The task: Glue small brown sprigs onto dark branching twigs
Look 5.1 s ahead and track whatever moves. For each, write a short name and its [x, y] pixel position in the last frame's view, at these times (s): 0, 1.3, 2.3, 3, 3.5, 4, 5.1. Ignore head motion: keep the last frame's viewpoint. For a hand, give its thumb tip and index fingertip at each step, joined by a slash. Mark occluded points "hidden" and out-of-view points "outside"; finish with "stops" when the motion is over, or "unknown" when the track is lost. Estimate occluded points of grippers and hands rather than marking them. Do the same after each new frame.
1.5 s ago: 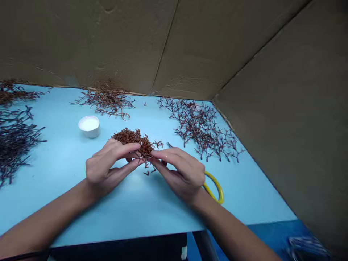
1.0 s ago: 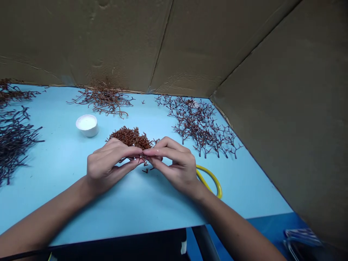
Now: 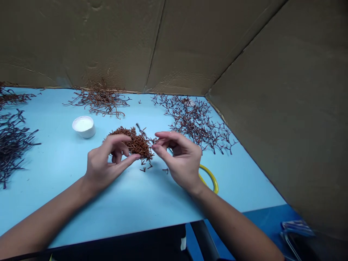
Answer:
dark branching twig with brown sprigs: [147, 137] [145, 151] [133, 157] [133, 155] [133, 157] [173, 114] hidden
left hand: [138, 155]/[133, 137] [132, 156]/[131, 164] [126, 171]/[126, 178] [124, 157]/[126, 170] [124, 154]/[126, 166] [126, 157]/[124, 164] [131, 156]/[141, 157]
right hand: [152, 144]/[155, 134] [154, 150]/[153, 152] [148, 165]/[148, 169] [147, 164]/[147, 168] [144, 168]/[142, 171] [180, 126]/[193, 117] [211, 103]/[214, 99]

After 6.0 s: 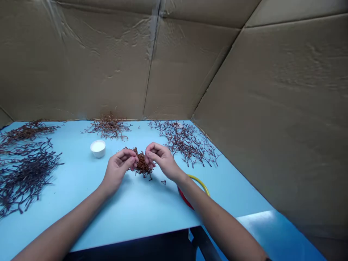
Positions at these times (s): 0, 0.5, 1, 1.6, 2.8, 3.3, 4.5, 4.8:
red and yellow handled scissors: [190, 185] [190, 185] [190, 185] [190, 185] [179, 199] [180, 171] stops
left hand: [137, 156]/[136, 156] [133, 158]/[133, 159] [134, 156]/[132, 165] [130, 151]/[125, 168] [139, 160]/[140, 161] [139, 159]/[139, 160] [142, 164]/[141, 162] [143, 164]/[141, 164]
right hand: [146, 151]/[147, 154] [146, 156]/[146, 160] [147, 158]/[148, 160] [172, 141]/[171, 144] [149, 166]/[143, 162] [146, 167]/[139, 157] [145, 168]/[140, 159] [147, 167]/[142, 158]

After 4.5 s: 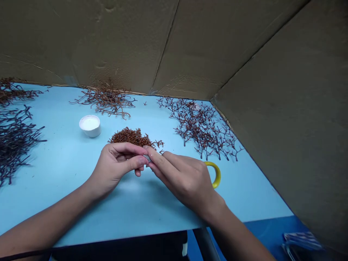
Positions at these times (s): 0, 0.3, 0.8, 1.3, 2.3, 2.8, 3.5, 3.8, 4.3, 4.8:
red and yellow handled scissors: [207, 171] [210, 171] [216, 171] [224, 169] [216, 170] [218, 167] [205, 170] [207, 172] [206, 172] [212, 169]
left hand: [149, 159]/[147, 154] [149, 157]/[147, 158] [149, 164]/[148, 167] [149, 158]/[148, 159] [150, 163]/[147, 165] [132, 135]/[145, 144] [137, 169]/[133, 144] [141, 168]/[135, 145] [145, 169]/[136, 148] [143, 168]/[140, 144]
right hand: [152, 162]/[145, 148] [153, 160]/[147, 148] [156, 168]/[149, 152] [160, 164]/[154, 147] [155, 164]/[152, 150] [160, 161]/[157, 146] [149, 171]/[146, 155] [149, 171]/[146, 153] [148, 169]/[144, 154] [154, 165]/[152, 148]

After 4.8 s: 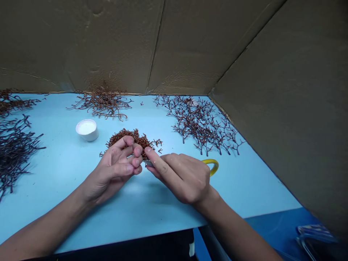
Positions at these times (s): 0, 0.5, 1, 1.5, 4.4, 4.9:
red and yellow handled scissors: [206, 165] [212, 184] [208, 183] [190, 167] stops
dark branching twig: hidden hidden hidden hidden outside [23, 114]
left hand: [137, 168]/[134, 145] [136, 157]/[121, 149] [133, 156]/[125, 145] [131, 150]/[127, 144] outside [13, 100]/[5, 107]
right hand: [149, 165]/[146, 148] [177, 145]/[171, 134] [177, 146]/[174, 143] [163, 137]/[180, 151] unknown

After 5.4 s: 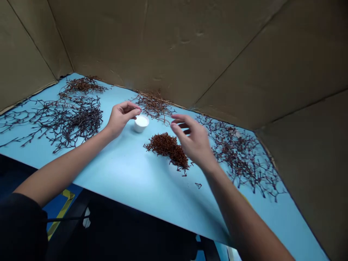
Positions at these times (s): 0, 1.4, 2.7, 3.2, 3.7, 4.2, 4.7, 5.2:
red and yellow handled scissors: [224, 191] [224, 191] [261, 196] [184, 166] [175, 163] [176, 163] [177, 163] [210, 158]
dark branching twig: [139, 112] [153, 126] [170, 159] [153, 139] [156, 144] [156, 145] [153, 145] [156, 138]
left hand: [142, 111]/[140, 110] [147, 124]/[149, 115] [169, 159]/[173, 161] [159, 138]/[159, 138] [161, 145]/[163, 144] [160, 144]/[163, 144] [159, 144]/[163, 144] [159, 138]/[160, 138]
right hand: [169, 122]/[168, 117] [163, 126]/[160, 130] [241, 198]/[234, 201] [175, 179]/[185, 160] [164, 178]/[178, 156] [164, 175]/[179, 159] [166, 171]/[181, 162] [186, 160]/[202, 155]

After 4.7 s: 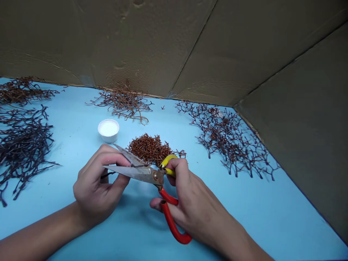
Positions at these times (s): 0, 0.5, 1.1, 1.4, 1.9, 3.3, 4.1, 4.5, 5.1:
red and yellow handled scissors: [159, 178] [200, 162] [174, 170] [172, 169] [169, 171] [177, 166] stops
dark branching twig: [115, 170] [120, 154] [120, 157] [118, 162] [116, 167] [117, 161] [118, 161] stops
left hand: [127, 163]/[129, 165] [126, 151]/[126, 153] [128, 155]/[128, 159] [128, 160]/[128, 161] [123, 166]/[129, 165] [126, 157]/[127, 160] [127, 157]/[129, 157] [130, 160]/[130, 165] [131, 159]/[132, 163]
right hand: [147, 195]/[165, 175] [170, 171]/[188, 157] [155, 181]/[177, 161] [159, 170]/[180, 160] [156, 174]/[179, 164] [164, 166]/[185, 163] [167, 163]/[187, 161] [172, 164]/[189, 164] [175, 160]/[188, 164]

